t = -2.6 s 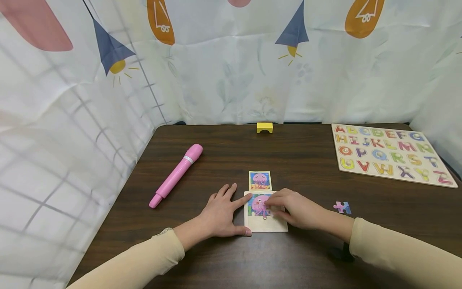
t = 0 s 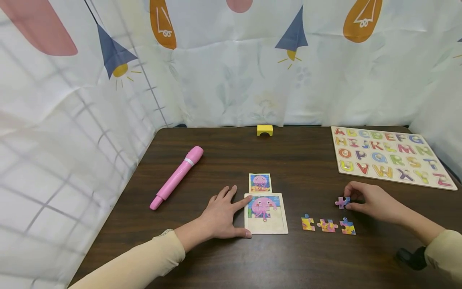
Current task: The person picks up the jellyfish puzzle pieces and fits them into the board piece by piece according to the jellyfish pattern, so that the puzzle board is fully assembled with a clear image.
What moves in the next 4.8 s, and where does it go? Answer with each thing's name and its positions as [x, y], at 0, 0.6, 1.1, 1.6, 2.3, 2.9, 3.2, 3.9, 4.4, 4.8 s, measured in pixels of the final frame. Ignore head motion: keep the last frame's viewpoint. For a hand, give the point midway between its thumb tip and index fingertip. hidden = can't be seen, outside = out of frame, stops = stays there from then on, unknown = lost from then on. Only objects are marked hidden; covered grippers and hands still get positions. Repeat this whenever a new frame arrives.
pink and blue puzzle piece: [343, 202] [320, 195] [292, 199] [276, 209] stops
right hand: [341, 205] [318, 194] [290, 202] [274, 213] [271, 217] [271, 216] [271, 215] [272, 217] [273, 220] [277, 219]

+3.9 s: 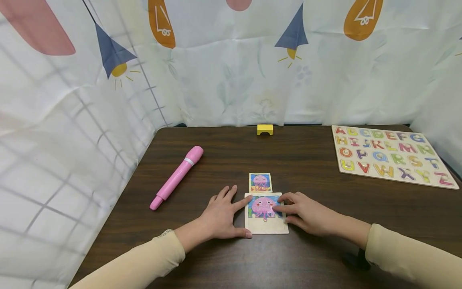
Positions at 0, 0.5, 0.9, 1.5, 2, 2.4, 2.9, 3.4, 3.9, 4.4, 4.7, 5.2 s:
mostly yellow corner puzzle piece: [309, 225] [309, 225] [309, 225] [309, 225] [309, 225] [309, 225] [309, 225] [308, 223] [307, 222] [306, 210] [300, 203] [280, 202]
right hand: [273, 217] [273, 220] [277, 218] [273, 220] [271, 220] [286, 206] [305, 214] [302, 226] [301, 225] [300, 214] [296, 204] [276, 205]

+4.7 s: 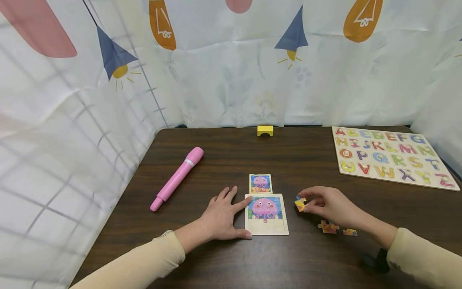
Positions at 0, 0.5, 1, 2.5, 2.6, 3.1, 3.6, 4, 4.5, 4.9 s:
mostly yellow corner puzzle piece: [300, 205] [280, 203] [268, 211] [255, 224] stops
right hand: [296, 205] [276, 207] [263, 213] [250, 229] [250, 228] [253, 230] [256, 229] [260, 226] [302, 213] [323, 226]

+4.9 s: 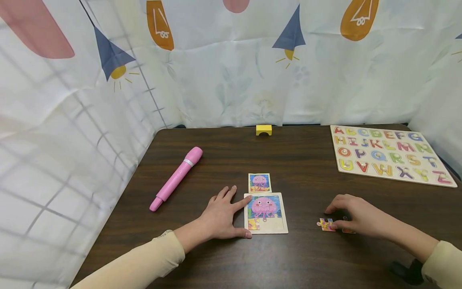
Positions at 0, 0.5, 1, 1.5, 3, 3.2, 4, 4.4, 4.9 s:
yellow and pink tentacle puzzle piece: [326, 225] [326, 224] [318, 213] [301, 204] [265, 223] stops
right hand: [322, 225] [322, 228] [316, 214] [296, 205] [261, 229] [261, 228] [260, 224] [261, 226] [262, 229]

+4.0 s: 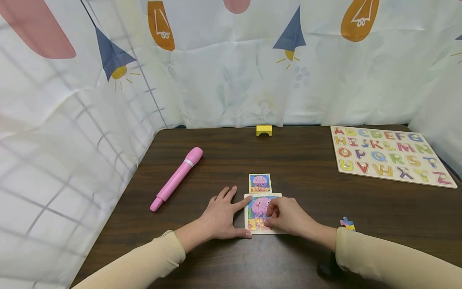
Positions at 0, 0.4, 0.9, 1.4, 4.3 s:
blue and yellow corner puzzle piece: [347, 224] [347, 224] [347, 224] [347, 224] [347, 214]
right hand: [261, 225] [261, 226] [262, 229] [263, 228] [345, 216]

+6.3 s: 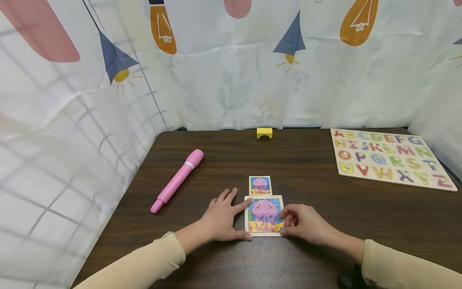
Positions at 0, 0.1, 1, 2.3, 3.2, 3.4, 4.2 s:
right hand: [274, 231] [274, 231] [273, 227] [271, 225] [271, 223] [268, 218] [263, 225]

